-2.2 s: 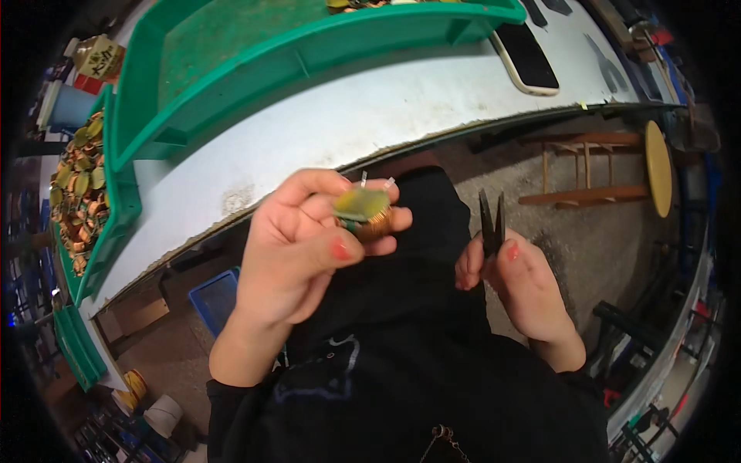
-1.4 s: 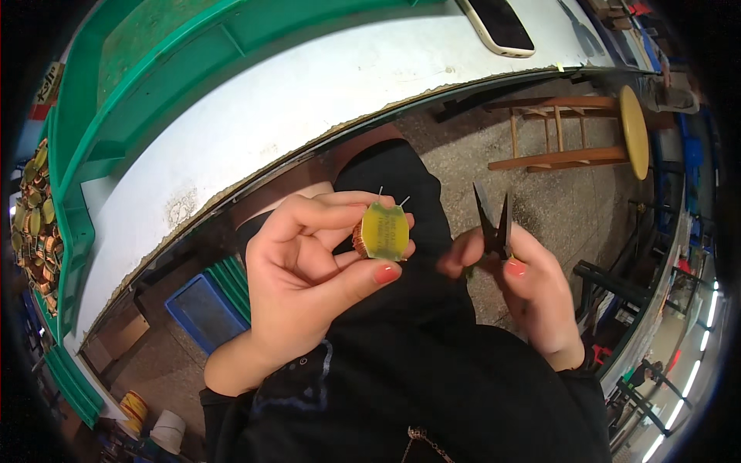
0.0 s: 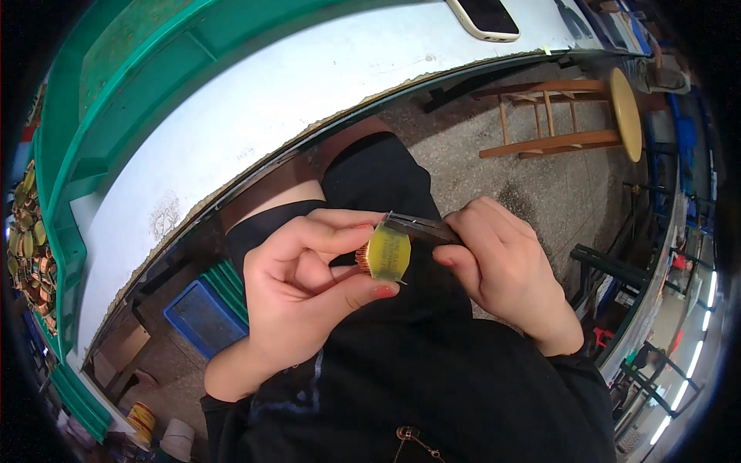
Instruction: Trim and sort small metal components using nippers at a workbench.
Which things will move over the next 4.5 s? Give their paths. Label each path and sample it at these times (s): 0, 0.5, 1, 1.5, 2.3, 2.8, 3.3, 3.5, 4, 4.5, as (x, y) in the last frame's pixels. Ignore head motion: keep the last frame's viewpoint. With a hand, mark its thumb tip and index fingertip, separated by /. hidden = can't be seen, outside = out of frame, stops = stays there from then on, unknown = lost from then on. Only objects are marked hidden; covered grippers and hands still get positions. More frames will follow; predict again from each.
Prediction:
copper coil inductor with yellow-green base: (384, 252) (385, 247) (387, 221) (386, 226) (400, 244) (400, 232) (390, 220) (396, 229) (395, 235) (399, 241)
flat-nose pliers with green handles: (438, 233) (436, 227) (438, 203) (458, 208) (431, 226) (430, 219) (468, 222) (452, 236) (436, 241) (438, 246)
left hand: (381, 293)/(368, 240) (384, 285)/(368, 238) (389, 255)/(372, 205) (360, 235)/(386, 194) (391, 268)/(402, 213) (408, 265)/(389, 210) (399, 262)/(383, 200) (401, 269)/(386, 208) (403, 273)/(388, 217) (403, 280)/(394, 225)
right hand: (431, 249)/(451, 235) (427, 241)/(453, 221) (434, 218)/(456, 205) (443, 223)/(458, 201) (421, 243)/(444, 217) (424, 228)/(447, 212) (451, 237)/(461, 217) (439, 252)/(451, 227) (421, 259)/(438, 222) (426, 260)/(448, 231)

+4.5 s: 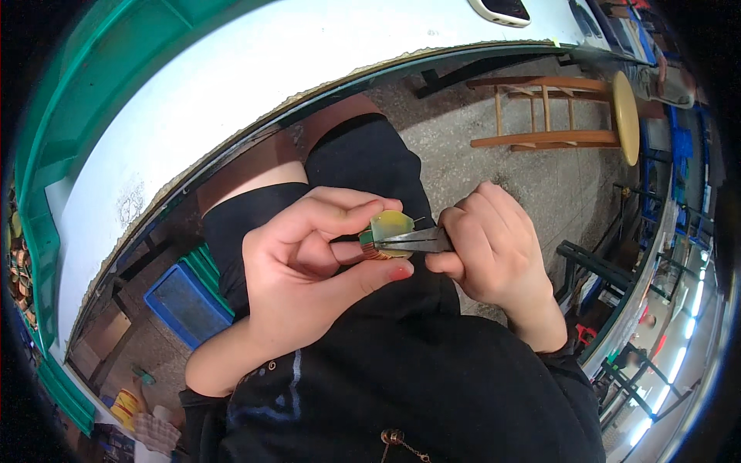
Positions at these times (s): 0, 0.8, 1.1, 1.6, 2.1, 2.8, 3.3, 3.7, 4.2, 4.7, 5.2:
copper coil inductor with yellow-green base: (388, 234) (393, 228) (398, 233) (396, 236) (389, 229) (392, 230) (407, 251) (417, 249) (415, 252) (400, 242) (405, 251)
flat-nose pliers with green handles: (431, 240) (453, 209) (440, 211) (433, 216) (427, 212) (463, 201) (450, 222) (461, 220) (460, 219) (493, 214) (455, 275)
left hand: (391, 276)/(383, 215) (369, 219)/(397, 199) (366, 210)/(400, 217) (365, 229)/(403, 214) (398, 260)/(388, 201) (398, 275)/(377, 211) (399, 289)/(389, 227) (412, 284)/(402, 231) (413, 290)/(402, 243) (409, 291)/(383, 225) (407, 295)/(387, 232)
right hand: (417, 255)/(442, 224) (460, 227)/(458, 227) (447, 230)/(455, 219) (437, 231)/(450, 223) (430, 233)/(453, 226) (429, 232)/(445, 213) (424, 234)/(444, 206) (433, 237)/(454, 206) (434, 236)/(451, 202) (472, 241)/(458, 211) (439, 291)/(438, 243)

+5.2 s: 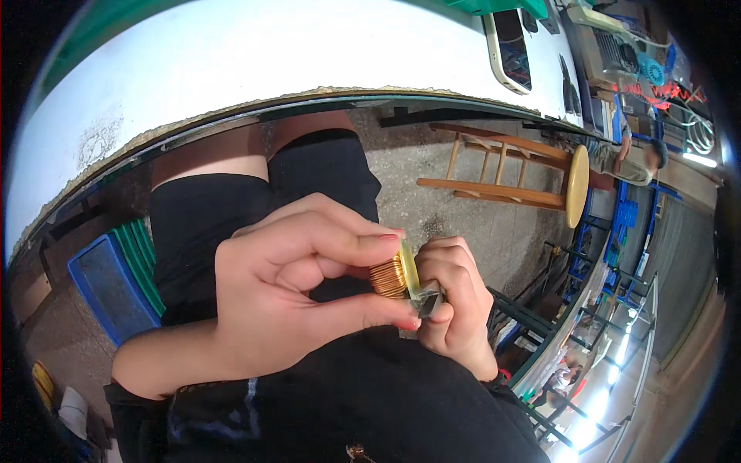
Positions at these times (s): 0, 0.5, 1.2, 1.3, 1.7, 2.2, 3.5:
copper coil inductor with yellow-green base: (396, 272) (398, 272) (407, 283) (397, 278) (420, 212) hidden hidden
flat-nose pliers with green handles: (427, 301) (430, 295) (434, 307) (426, 298) (450, 227) (438, 203) (401, 217)
left hand: (385, 316)/(390, 251) (389, 312)/(393, 256) (397, 318)/(405, 267) (397, 314)/(402, 265) (418, 253)/(407, 200) unknown
right hand: (415, 314)/(410, 269) (413, 310)/(413, 272) (421, 319)/(416, 273) (414, 315)/(405, 268) (449, 237)/(427, 217) (469, 214)/(401, 205) (393, 240)/(379, 242)

